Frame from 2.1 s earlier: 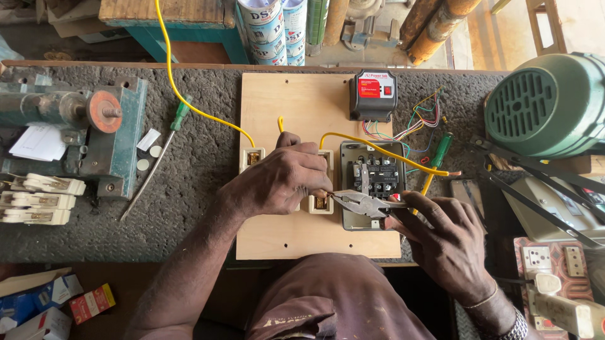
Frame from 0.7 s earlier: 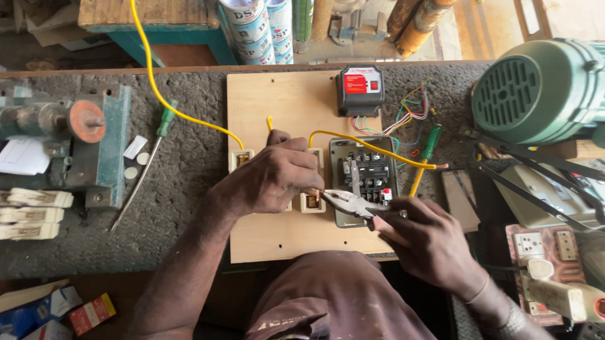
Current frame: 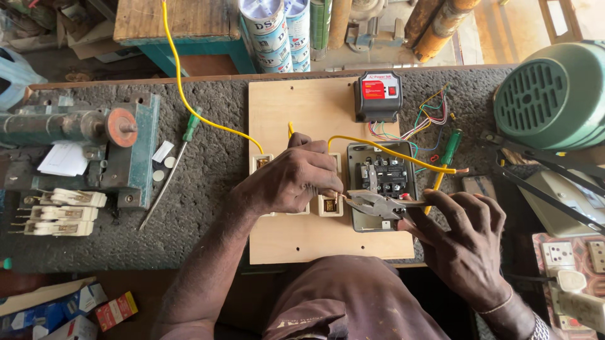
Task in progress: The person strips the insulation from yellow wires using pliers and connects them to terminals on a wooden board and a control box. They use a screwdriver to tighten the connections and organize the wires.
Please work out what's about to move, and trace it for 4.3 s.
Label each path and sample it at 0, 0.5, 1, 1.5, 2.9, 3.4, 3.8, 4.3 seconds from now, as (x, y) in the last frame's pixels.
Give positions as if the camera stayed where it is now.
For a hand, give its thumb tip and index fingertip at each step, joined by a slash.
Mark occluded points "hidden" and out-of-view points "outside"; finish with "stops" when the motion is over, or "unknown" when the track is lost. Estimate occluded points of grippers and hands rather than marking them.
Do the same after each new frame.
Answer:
metal combination pliers: (380, 207) (375, 226) (381, 209) (380, 212) (376, 215) (387, 223) (380, 209) (379, 209)
left hand: (328, 194)/(335, 194) (321, 195)/(336, 199) (322, 194)/(332, 194) (325, 198)/(335, 198) (318, 199)/(331, 200) (311, 194)/(328, 195) (321, 195)/(330, 194) (318, 195)/(330, 195)
right hand: (405, 231)/(410, 209) (402, 270)/(387, 257) (405, 233)/(406, 213) (401, 232)/(406, 217) (404, 242)/(391, 231) (412, 270)/(401, 233) (398, 232)/(405, 212) (400, 234)/(400, 211)

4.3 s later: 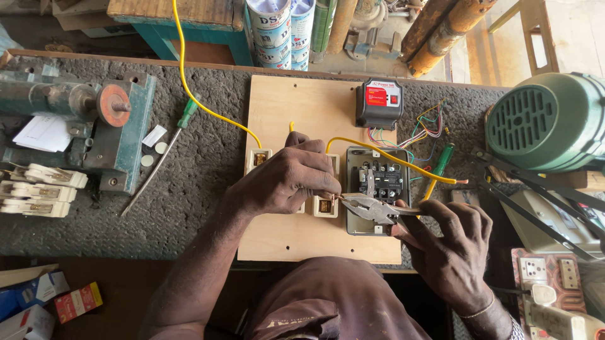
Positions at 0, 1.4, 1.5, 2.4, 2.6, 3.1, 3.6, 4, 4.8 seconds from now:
metal combination pliers: (378, 212) (378, 205) (377, 205) (381, 199) (378, 197) (370, 217) (430, 220) (479, 221) (447, 173)
short yellow wire: (292, 127) (277, 140) (278, 140) (278, 134) (278, 135) (281, 134) (295, 157) stops
short yellow wire: (392, 157) (392, 157) (392, 157) (392, 157) (392, 157) (392, 157) (392, 157) (392, 157) (347, 165)
left hand: (321, 193)/(335, 194) (334, 186)/(339, 178) (335, 186)/(339, 179) (336, 177)/(341, 168) (336, 176)/(339, 168) (335, 173)/(342, 169) (346, 221)/(358, 188) (440, 203)/(449, 155) (396, 211)/(402, 205)
right hand: (397, 237)/(400, 215) (387, 232)/(389, 215) (387, 232)/(388, 217) (387, 222)/(395, 195) (386, 219)/(395, 200) (371, 255)/(374, 257) (428, 275)/(409, 268) (444, 262)/(436, 250) (415, 218)/(413, 210)

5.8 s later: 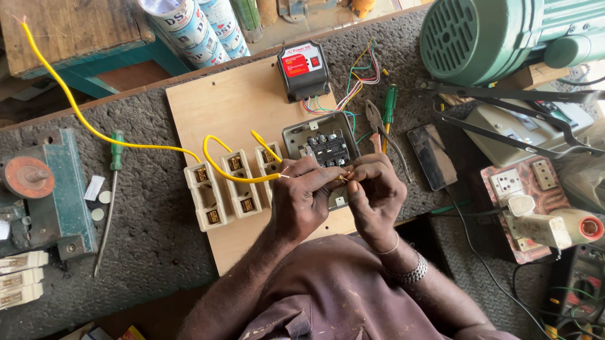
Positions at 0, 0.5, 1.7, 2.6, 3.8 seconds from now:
left hand: (334, 178)/(342, 168) (341, 182)/(347, 175) (341, 172)/(346, 163) (347, 178)/(353, 169) (346, 176)/(354, 164)
right hand: (351, 183)/(354, 179) (370, 177)/(366, 173) (371, 161)/(389, 146) (379, 168)/(380, 148) (357, 178)/(364, 167)

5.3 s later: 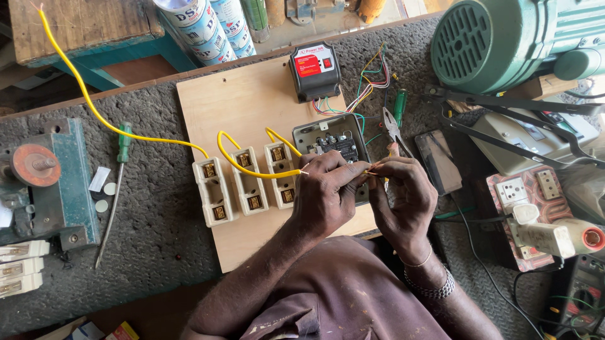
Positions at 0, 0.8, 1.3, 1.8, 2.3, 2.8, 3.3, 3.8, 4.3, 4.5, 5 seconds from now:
left hand: (360, 176)/(368, 165) (353, 178)/(370, 162) (352, 179)/(367, 163) (347, 183)/(367, 163) (347, 182)/(367, 162) (348, 184)/(368, 162) (349, 185)/(368, 163) stops

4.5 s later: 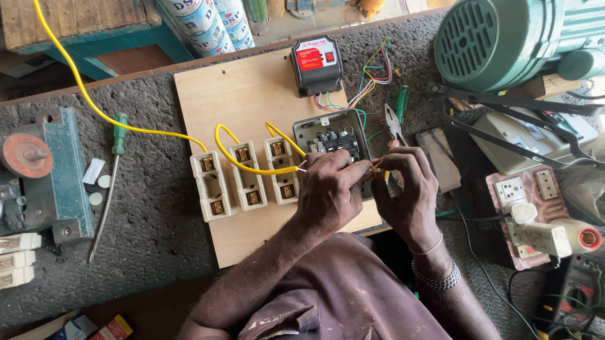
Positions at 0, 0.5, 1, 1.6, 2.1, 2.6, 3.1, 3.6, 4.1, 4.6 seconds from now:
metal combination pliers: (395, 130) (395, 130) (395, 130) (395, 130) (395, 130) (395, 130) (398, 127) (423, 168) (386, 175) (379, 172)
short yellow wire: (297, 147) (297, 146) (299, 143) (300, 143) (298, 145) (296, 145) (295, 135) (275, 125) (268, 123) (268, 126)
left hand: (352, 182)/(369, 163) (353, 178)/(369, 163) (368, 175)/(375, 160) (357, 180)/(374, 162) (363, 181)/(372, 166) (361, 168)/(371, 158) (365, 155)/(369, 153) (344, 145)/(349, 137) (336, 158)/(344, 152) (334, 158)/(341, 152)
right hand: (378, 174)/(385, 162) (376, 170)/(387, 166) (377, 171)/(388, 161) (372, 175)/(381, 167) (371, 177)/(378, 171) (372, 172)/(381, 166) (393, 166)/(396, 140) (421, 212)/(415, 191) (396, 193)/(406, 167) (391, 192)/(400, 170)

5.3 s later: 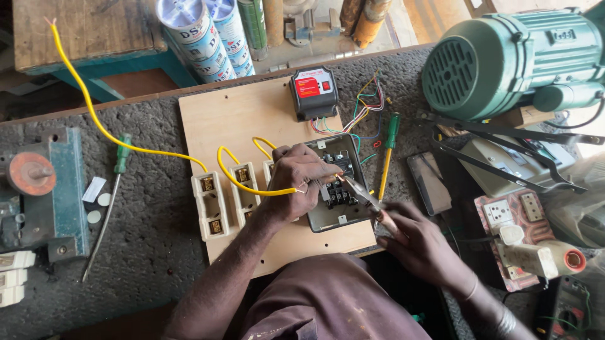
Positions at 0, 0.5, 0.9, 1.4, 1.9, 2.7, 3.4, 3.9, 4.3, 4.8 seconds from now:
metal combination pliers: (372, 201) (373, 194) (367, 203) (378, 191) (369, 192) (371, 194) (367, 201) (369, 191) (357, 202) (368, 192)
left hand: (330, 178)/(339, 173) (334, 177)/(339, 171) (329, 174)/(338, 171) (334, 172)/(340, 167) (332, 171)/(336, 168) (328, 170)/(337, 168) (323, 171)/(339, 168) (323, 169)/(334, 166) (318, 167)/(331, 164) (326, 165)/(331, 162)
right hand: (380, 242)/(375, 221) (382, 218)/(388, 197) (373, 240)/(369, 231) (386, 219)/(388, 201) (380, 220)/(382, 206) (379, 222)/(385, 200) (383, 250)/(373, 231) (382, 222)/(379, 205) (391, 224)/(380, 247) (379, 226)/(387, 199)

